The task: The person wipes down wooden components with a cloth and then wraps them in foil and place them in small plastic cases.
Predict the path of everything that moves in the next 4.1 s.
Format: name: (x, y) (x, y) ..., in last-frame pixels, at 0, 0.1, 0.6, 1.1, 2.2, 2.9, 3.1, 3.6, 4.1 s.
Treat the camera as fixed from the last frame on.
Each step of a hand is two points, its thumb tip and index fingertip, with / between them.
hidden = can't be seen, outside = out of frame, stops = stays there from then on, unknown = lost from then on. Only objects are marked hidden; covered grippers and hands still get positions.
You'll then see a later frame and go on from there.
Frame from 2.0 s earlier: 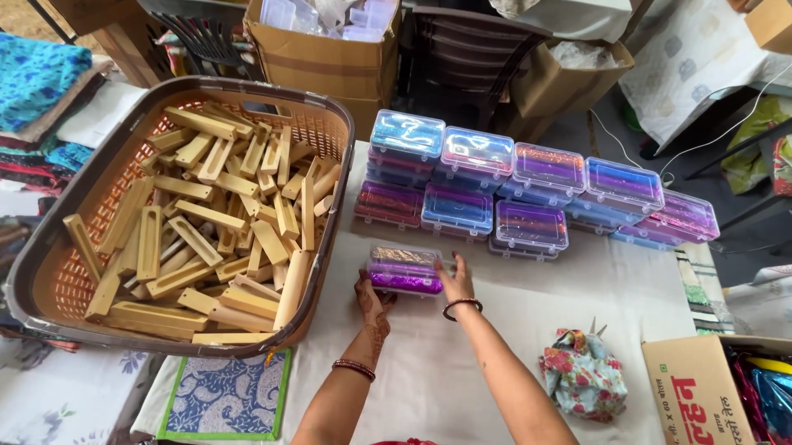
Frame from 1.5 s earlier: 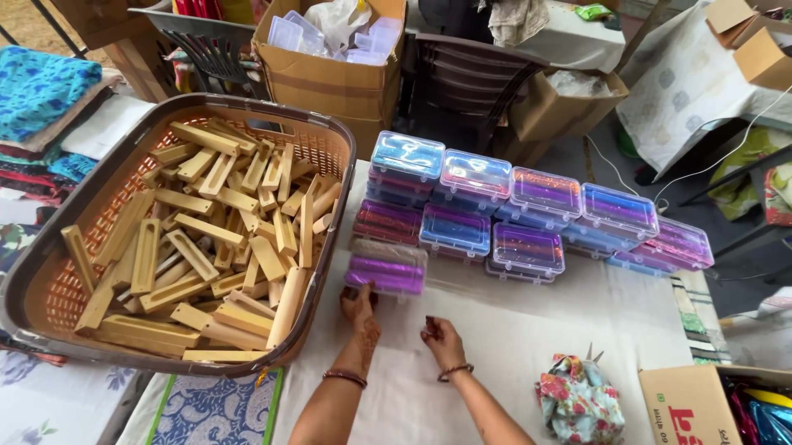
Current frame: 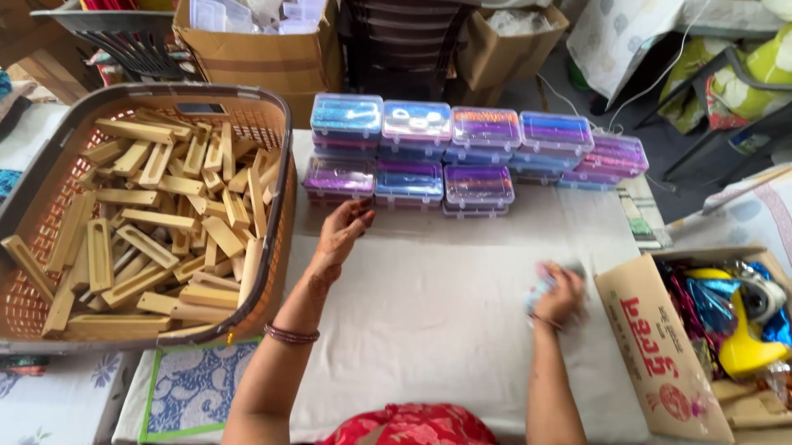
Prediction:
floral wiping cloth: (551, 290) (510, 266) (538, 280) (483, 273) (480, 268) (479, 270) (479, 272) stops
left hand: (370, 217)/(370, 204) (370, 213)/(370, 201) (176, 198)/(167, 185) (205, 259)/(190, 252) (206, 248)/(238, 225) (125, 168)/(173, 180) (191, 214)/(185, 172) (193, 192)/(187, 187) (229, 228)/(239, 202)
right hand: (550, 270)/(548, 266) (499, 265)/(489, 259) (555, 284)/(556, 281) (448, 298)/(449, 279) stops

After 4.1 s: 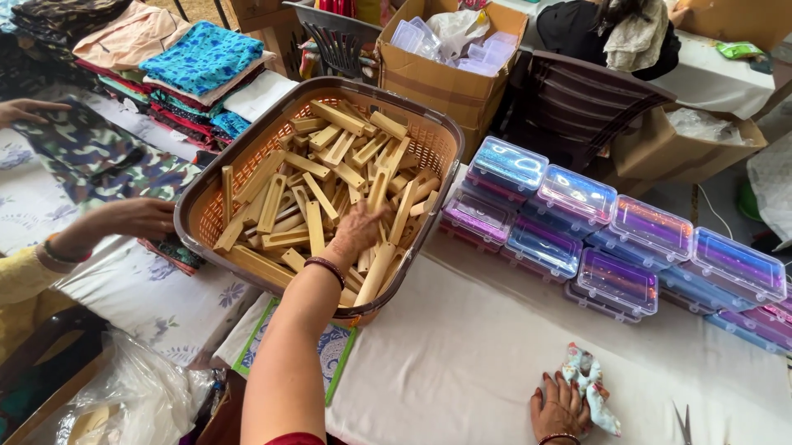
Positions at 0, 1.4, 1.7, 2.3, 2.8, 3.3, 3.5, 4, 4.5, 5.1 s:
floral wiping cloth: (585, 383) (609, 395) (602, 396) (520, 342) (522, 357) (500, 342) (488, 339) (503, 346) (509, 341) (491, 347)
slotted wooden piece: hidden (546, 297) (501, 351) (481, 342) (484, 341) (480, 340) (508, 346) (474, 345) (477, 359) (495, 362)
slotted wooden piece: hidden (530, 318) (503, 367) (481, 355) (484, 356) (479, 354) (478, 356) (476, 361) (480, 372) (496, 373)
left hand: (371, 228)/(388, 209) (511, 326)/(526, 320) (483, 380)/(476, 360) (455, 365)/(459, 350) (472, 363)/(481, 347) (467, 357)/(474, 335) (462, 361)/(467, 341) (466, 365)/(468, 348) (472, 379)/(473, 332) (470, 380)/(470, 342)
right hand: (536, 392)/(547, 374) (564, 409)/(589, 393) (585, 423)/(583, 400) (512, 369)/(516, 349) (502, 372)/(512, 352) (488, 356)/(494, 335) (488, 374)/(491, 343) (502, 362)/(512, 346) (519, 357)/(532, 345) (551, 367)/(542, 363)

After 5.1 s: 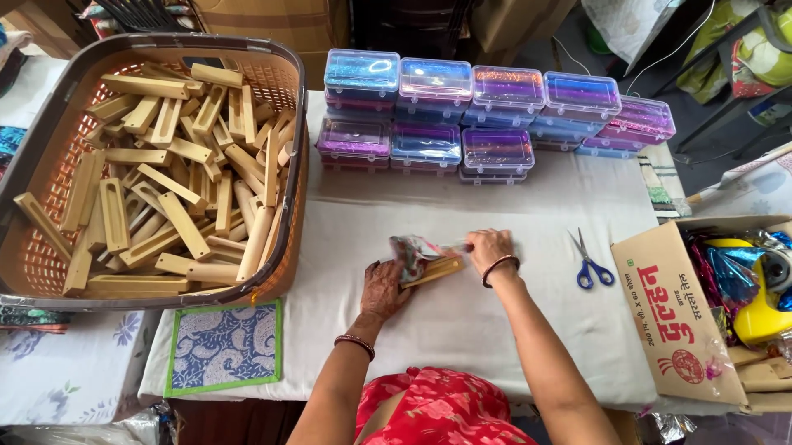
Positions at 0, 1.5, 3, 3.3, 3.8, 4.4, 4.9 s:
floral wiping cloth: (421, 252) (415, 258) (442, 247) (454, 249) (457, 250) (439, 259) (441, 259)
slotted wooden piece: (431, 263) (444, 248) (418, 260) (445, 262) stops
slotted wooden piece: (434, 272) (449, 261) (419, 273) (439, 276) stops
left hand: (412, 288)/(400, 257) (411, 288)/(394, 245) (416, 286)/(395, 244) (401, 320)/(397, 276) outside outside (420, 303)/(421, 251)
right hand: (474, 246)/(466, 246) (414, 274)/(416, 260) (440, 265)/(436, 250) (446, 272)/(441, 259) (455, 273)/(448, 259) (446, 274)/(436, 272) (461, 274)/(446, 265)

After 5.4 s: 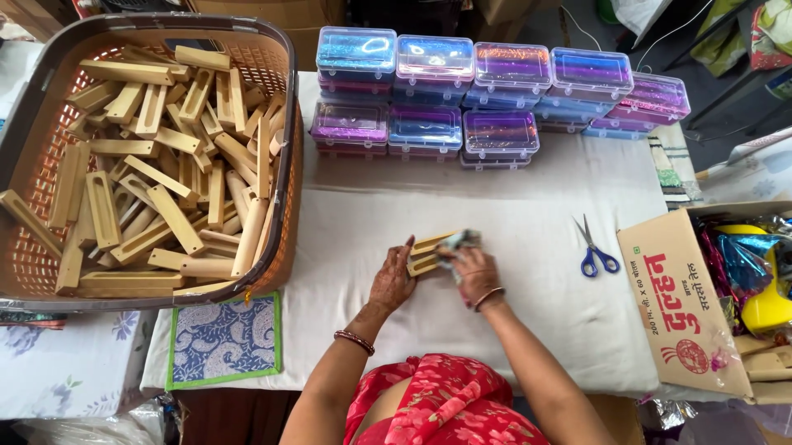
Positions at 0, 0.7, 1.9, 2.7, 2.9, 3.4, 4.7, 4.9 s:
floral wiping cloth: (459, 248) (427, 245) (433, 239) (475, 222) (436, 239) (431, 244) (455, 240) (427, 252)
slotted wooden piece: (428, 245) (447, 233) (446, 222) (434, 264) (445, 232) (444, 232) (426, 260) (445, 237)
slotted wooden piece: (427, 263) (457, 246) (464, 250) hidden hidden hidden (429, 276) (425, 280)
left hand: (413, 278)/(407, 235) (404, 251)/(420, 251) (414, 230)/(437, 239) (430, 249)/(440, 252) (425, 247)/(433, 242) (423, 244)/(431, 244) (437, 263)/(435, 250) (420, 246)/(431, 251)
right hand: (455, 264)/(444, 258) (451, 252)/(443, 240) (424, 241)/(441, 223) (445, 222)/(445, 207) (431, 239)/(426, 230) (430, 249)/(429, 233) (460, 234)/(465, 215) (420, 266)/(416, 246)

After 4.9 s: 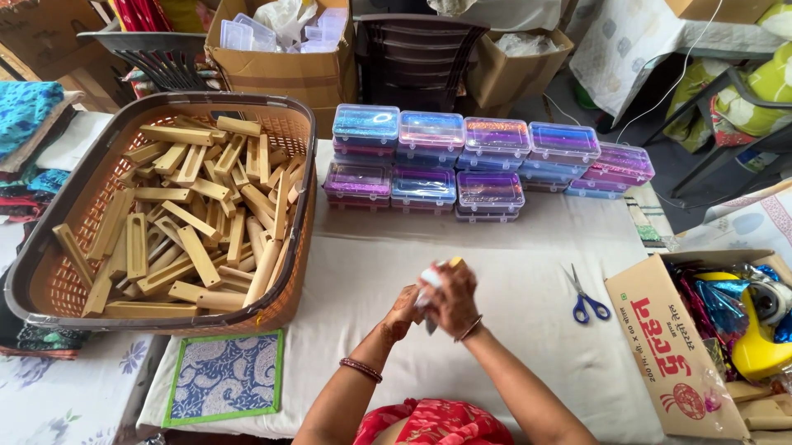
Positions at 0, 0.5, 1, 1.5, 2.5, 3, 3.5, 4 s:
floral wiping cloth: (431, 286) (436, 280) (450, 279) (454, 282) (419, 313) (421, 296) (418, 313) (416, 307)
slotted wooden piece: (447, 269) (425, 294) (424, 290) (427, 291) (387, 287) stops
slotted wooden piece: (428, 304) (419, 315) (420, 313) (426, 309) (407, 281) (427, 268) (422, 277) (425, 274)
left hand: (424, 281)/(435, 288) (421, 283)/(433, 287) (424, 292)/(434, 294) (423, 286)/(433, 299) (410, 279)/(405, 273) (422, 279)/(430, 275) stops
right hand: (424, 300)/(421, 279) (424, 288)/(426, 270) (436, 286)/(438, 267) (453, 274)/(457, 255) (416, 308)/(418, 297) (434, 283)/(442, 272) (423, 302)/(430, 289) (412, 314)/(419, 293)

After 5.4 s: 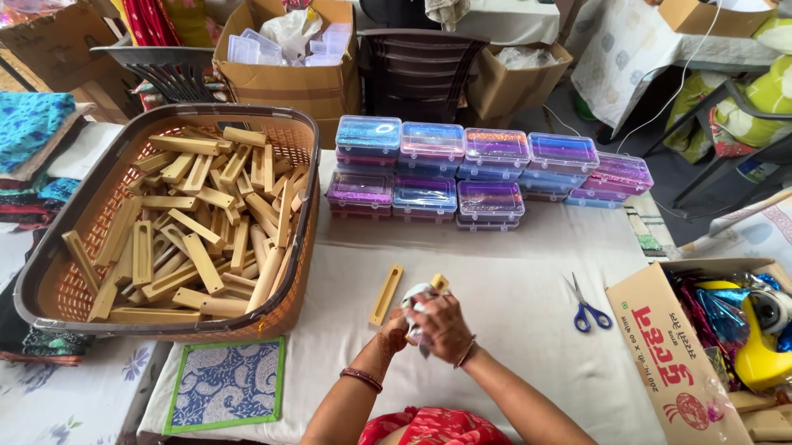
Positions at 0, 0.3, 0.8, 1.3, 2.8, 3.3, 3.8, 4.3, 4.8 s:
floral wiping cloth: (420, 311) (442, 288) (447, 299) (426, 310) (431, 291) (420, 302) (425, 298) (434, 291) (441, 287)
slotted wooden piece: (386, 294) (386, 294) (386, 294) (414, 290) hidden hidden hidden hidden hidden
slotted wooden piece: (434, 290) (422, 325) (425, 321) (422, 329) (429, 318) (444, 290) (442, 296) (424, 326) (425, 326)
right hand: (424, 318)/(422, 300) (439, 292)/(440, 270) (449, 295)/(449, 272) (433, 322)/(425, 299) (424, 310)/(421, 290) (410, 327)/(407, 303) (420, 316)/(419, 296) (425, 314)/(422, 289) (432, 294)/(436, 271)

